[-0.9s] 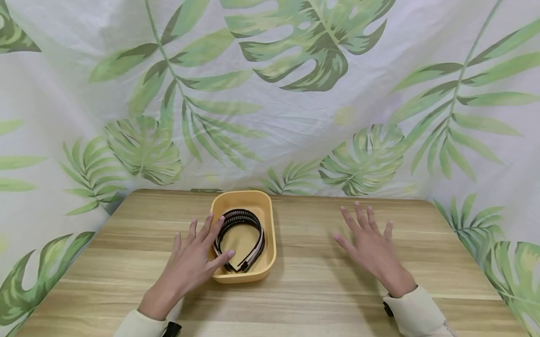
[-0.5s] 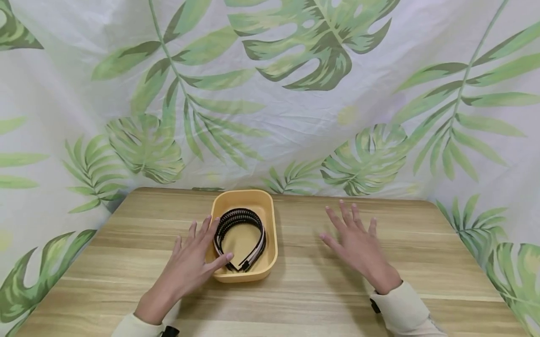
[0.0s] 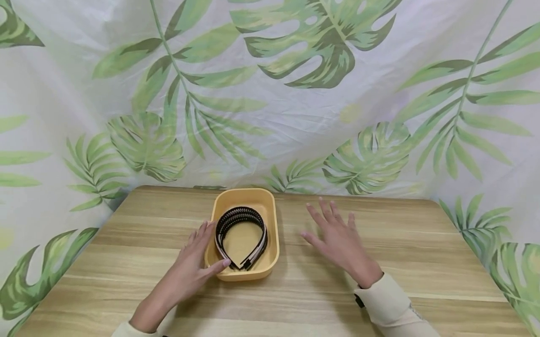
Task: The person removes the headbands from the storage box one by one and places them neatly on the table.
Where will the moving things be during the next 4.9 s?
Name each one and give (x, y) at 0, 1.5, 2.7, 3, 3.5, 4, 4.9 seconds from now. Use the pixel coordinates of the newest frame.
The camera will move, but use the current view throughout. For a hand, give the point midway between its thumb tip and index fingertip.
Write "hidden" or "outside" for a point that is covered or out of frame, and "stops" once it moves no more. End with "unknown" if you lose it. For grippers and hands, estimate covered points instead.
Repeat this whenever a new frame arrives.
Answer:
right hand: (295, 218) (257, 213) (243, 206) (241, 206) stops

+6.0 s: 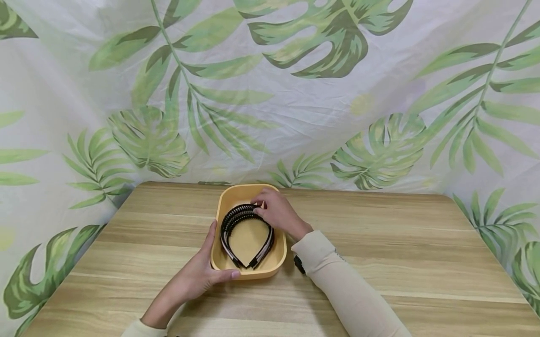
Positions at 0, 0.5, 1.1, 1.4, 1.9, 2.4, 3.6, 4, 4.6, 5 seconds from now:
black toothed headband: (246, 205) (246, 203) (248, 199) (251, 197) (263, 189) (279, 184) (304, 183) stops
right hand: (242, 206) (243, 205) (245, 200) (250, 197) (261, 192) (277, 186) (302, 185) stops

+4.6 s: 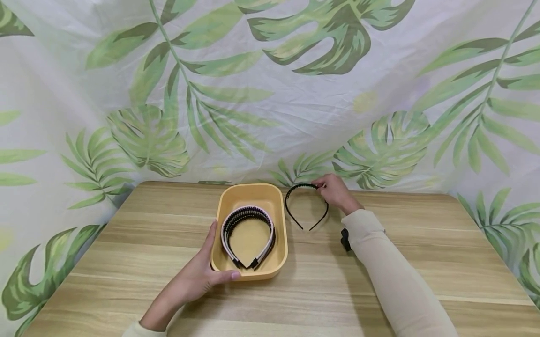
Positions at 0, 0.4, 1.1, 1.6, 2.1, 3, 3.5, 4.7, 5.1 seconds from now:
right hand: (304, 185) (306, 186) (307, 188) (307, 189) (307, 189) (312, 190) (311, 189) (278, 194) (267, 201)

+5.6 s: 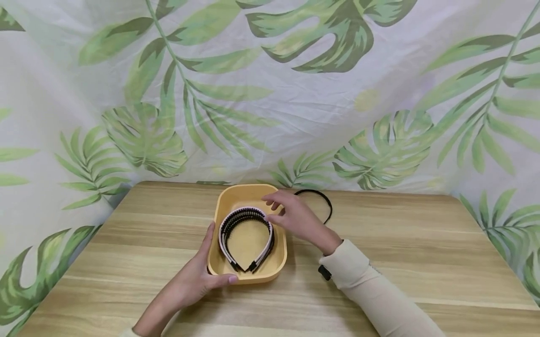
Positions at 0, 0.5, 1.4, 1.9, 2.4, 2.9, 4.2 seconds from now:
right hand: (254, 208) (247, 209) (242, 208) (243, 209) (243, 209) (243, 210) (243, 205)

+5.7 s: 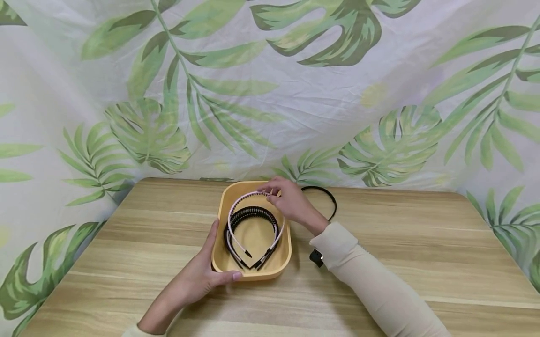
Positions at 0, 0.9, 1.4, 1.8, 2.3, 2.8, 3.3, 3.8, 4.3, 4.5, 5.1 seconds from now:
pale pink headband with black tips: (256, 193) (277, 185) (291, 182) (300, 180) (312, 179) (326, 179) (335, 183) (341, 182) (350, 183) (352, 184) (358, 186)
left hand: (220, 241) (220, 241) (220, 241) (220, 241) (220, 241) (220, 240) (221, 249) (223, 252) (221, 249) stops
right hand: (252, 193) (273, 185) (289, 182) (297, 181) (310, 180) (323, 180) (331, 184) (337, 184) (345, 184) (348, 185) (353, 186)

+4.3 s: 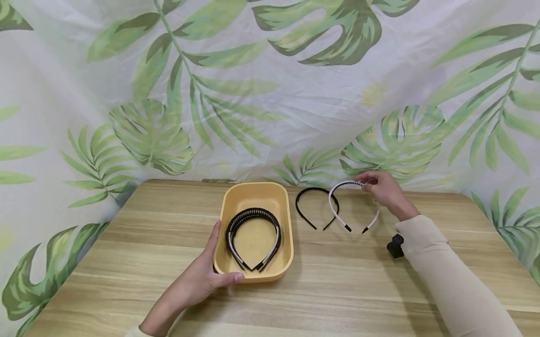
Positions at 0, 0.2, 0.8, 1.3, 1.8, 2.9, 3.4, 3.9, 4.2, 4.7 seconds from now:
pale pink headband with black tips: (351, 183) (353, 183) (360, 186) (361, 190) stops
right hand: (346, 183) (349, 184) (355, 186) (357, 190) stops

